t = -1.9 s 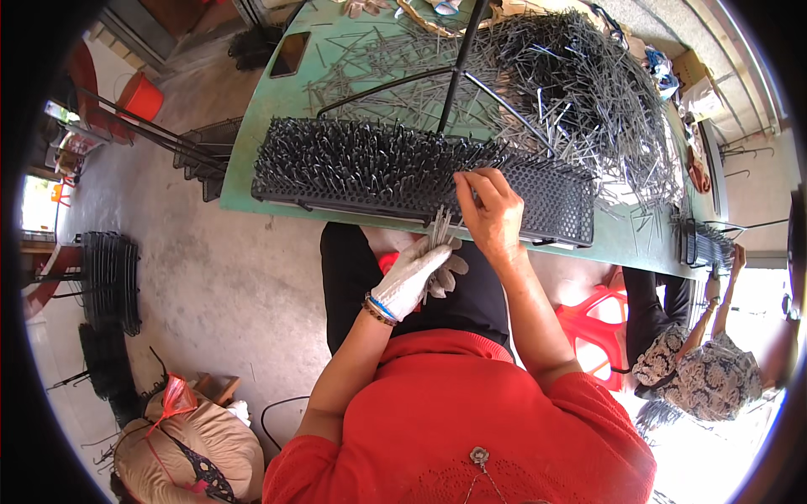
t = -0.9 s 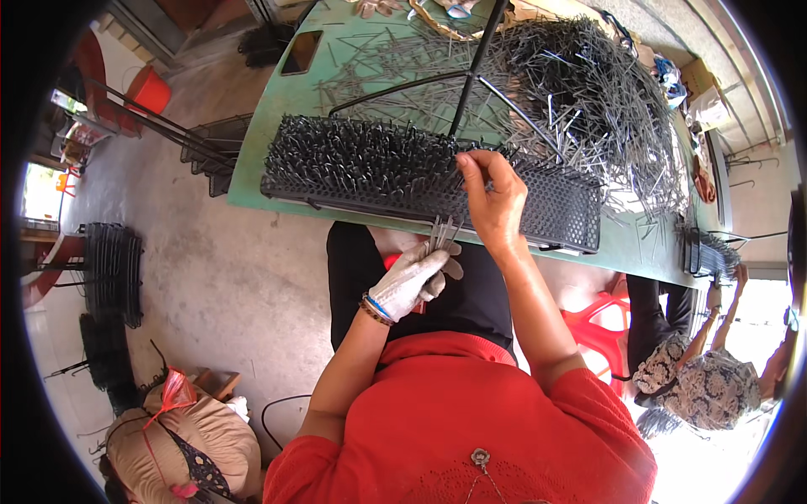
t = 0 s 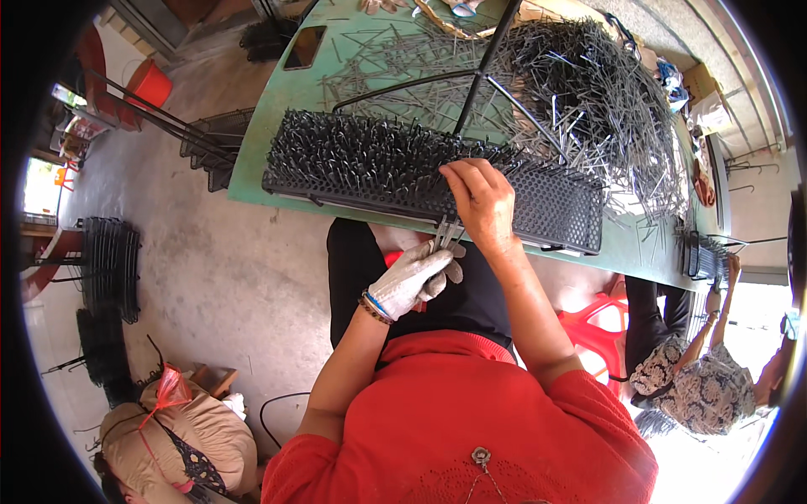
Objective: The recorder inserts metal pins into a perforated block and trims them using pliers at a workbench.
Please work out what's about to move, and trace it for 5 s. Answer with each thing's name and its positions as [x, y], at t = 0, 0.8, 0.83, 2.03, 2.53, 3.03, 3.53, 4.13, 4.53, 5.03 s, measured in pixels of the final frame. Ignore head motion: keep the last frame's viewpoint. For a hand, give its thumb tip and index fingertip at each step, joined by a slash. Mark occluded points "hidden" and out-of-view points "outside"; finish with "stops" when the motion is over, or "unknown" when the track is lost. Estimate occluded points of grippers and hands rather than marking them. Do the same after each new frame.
right hand: [448, 173]/[454, 168] [445, 214]/[452, 203] [448, 211]/[455, 203] [489, 171]/[494, 164] [484, 172]/[489, 165] [475, 178]/[478, 171] [456, 181]/[459, 169] [464, 180]/[469, 169] [456, 191]/[458, 177] [454, 212]/[456, 202]

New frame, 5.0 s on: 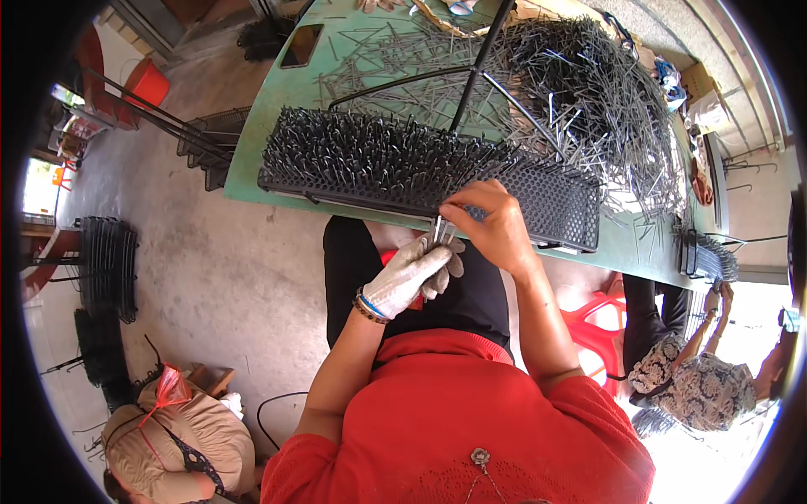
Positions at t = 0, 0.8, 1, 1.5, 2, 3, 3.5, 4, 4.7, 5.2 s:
bundle of thin metal pins: [439, 237] [428, 237] [429, 238] [429, 238] [429, 239] [431, 241] [428, 242] [428, 242] [445, 236] [462, 243]
thin metal pin: [439, 226] [453, 188] [443, 182] hidden hidden hidden hidden hidden hidden hidden
thin metal pin: hidden hidden hidden hidden hidden hidden hidden hidden [483, 221] [501, 157]
left hand: [443, 249]/[457, 247] [433, 244]/[449, 245] [435, 246]/[450, 247] [434, 246]/[450, 247] [435, 246]/[451, 247] [437, 248]/[451, 249] [437, 246]/[451, 249] [436, 246]/[451, 248] [455, 244]/[472, 247] [466, 239]/[483, 245]
right hand: [449, 209]/[452, 199] [466, 164]/[467, 158] [455, 164]/[457, 153] [433, 175]/[433, 164] [424, 179]/[425, 165] [423, 187]/[418, 170] [433, 180]/[427, 167] [433, 187]/[429, 169] [499, 199]/[498, 188] [506, 163]/[511, 151]

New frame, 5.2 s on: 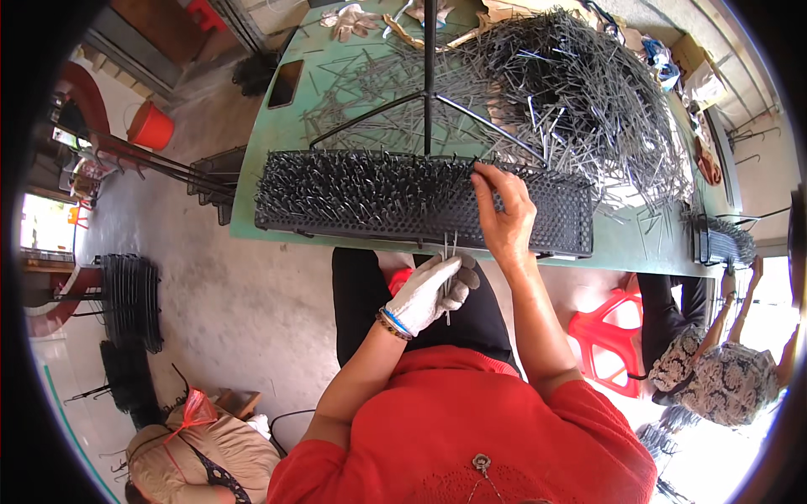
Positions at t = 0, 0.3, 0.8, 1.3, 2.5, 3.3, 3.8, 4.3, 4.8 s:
bundle of thin metal pins: [449, 263] [447, 266] [447, 262] [447, 272] [447, 278] stops
thin metal pin: hidden hidden hidden [472, 229] [475, 186] hidden hidden hidden hidden
left hand: [453, 259]/[470, 263] [451, 262]/[471, 264] [453, 267]/[471, 270] stops
right hand: [480, 179]/[482, 167] [468, 185]/[470, 173] [454, 223]/[457, 209] [496, 194]/[491, 196] [483, 183]/[487, 175] [473, 189]/[478, 181] [479, 185]/[482, 177] stops

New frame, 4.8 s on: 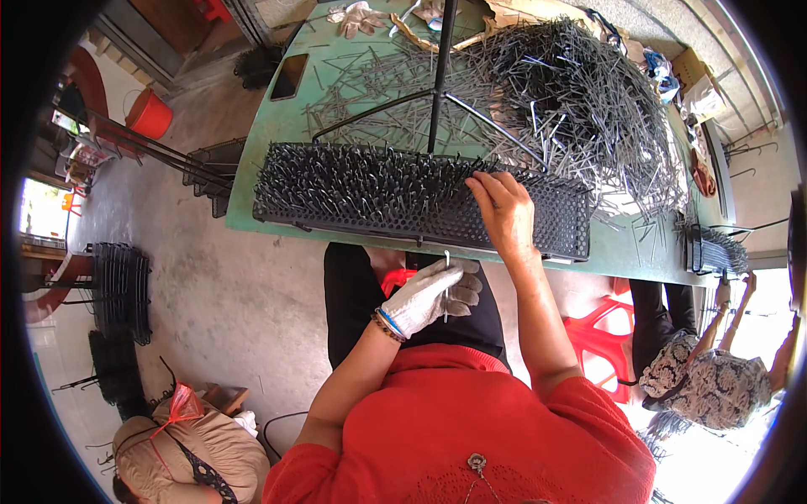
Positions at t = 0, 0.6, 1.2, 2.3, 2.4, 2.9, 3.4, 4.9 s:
black perforated metal rack: [422, 199] [422, 199] [422, 199] [422, 199] [422, 199] [425, 203] [425, 202] [456, 198]
bundle of thin metal pins: [446, 280] [453, 262] hidden hidden hidden hidden hidden hidden
left hand: [455, 270]/[474, 269] [456, 272]/[472, 273] [444, 270]/[459, 270] [396, 252]/[408, 248] [368, 242]/[381, 241] [342, 228]/[346, 230] [332, 225]/[335, 228] [551, 178]/[552, 116]
right hand: [477, 183]/[480, 174] [461, 234]/[459, 233] [421, 193]/[423, 184] [502, 205]/[503, 191] [549, 211]/[554, 198] [588, 226]/[587, 228] [585, 226]/[587, 224] [589, 231]/[593, 227]

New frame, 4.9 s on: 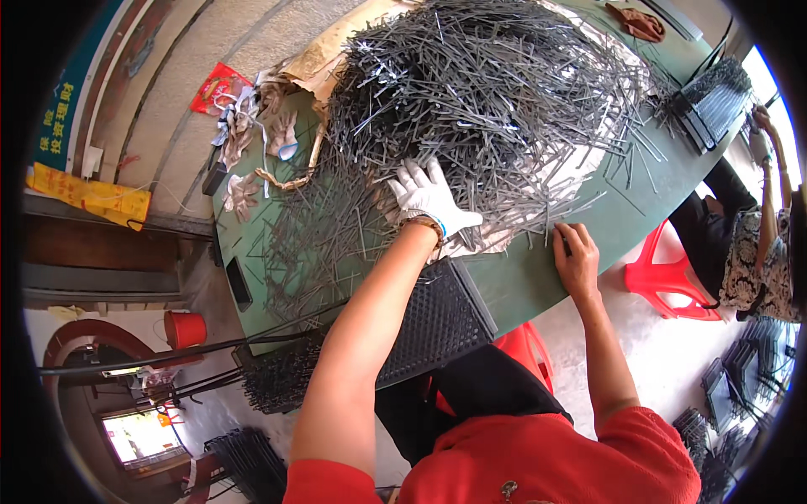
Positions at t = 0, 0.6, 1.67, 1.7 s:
left hand: [474, 217]/[423, 155] [399, 231]/[392, 171] [384, 212]/[384, 196] [381, 217]/[379, 198]

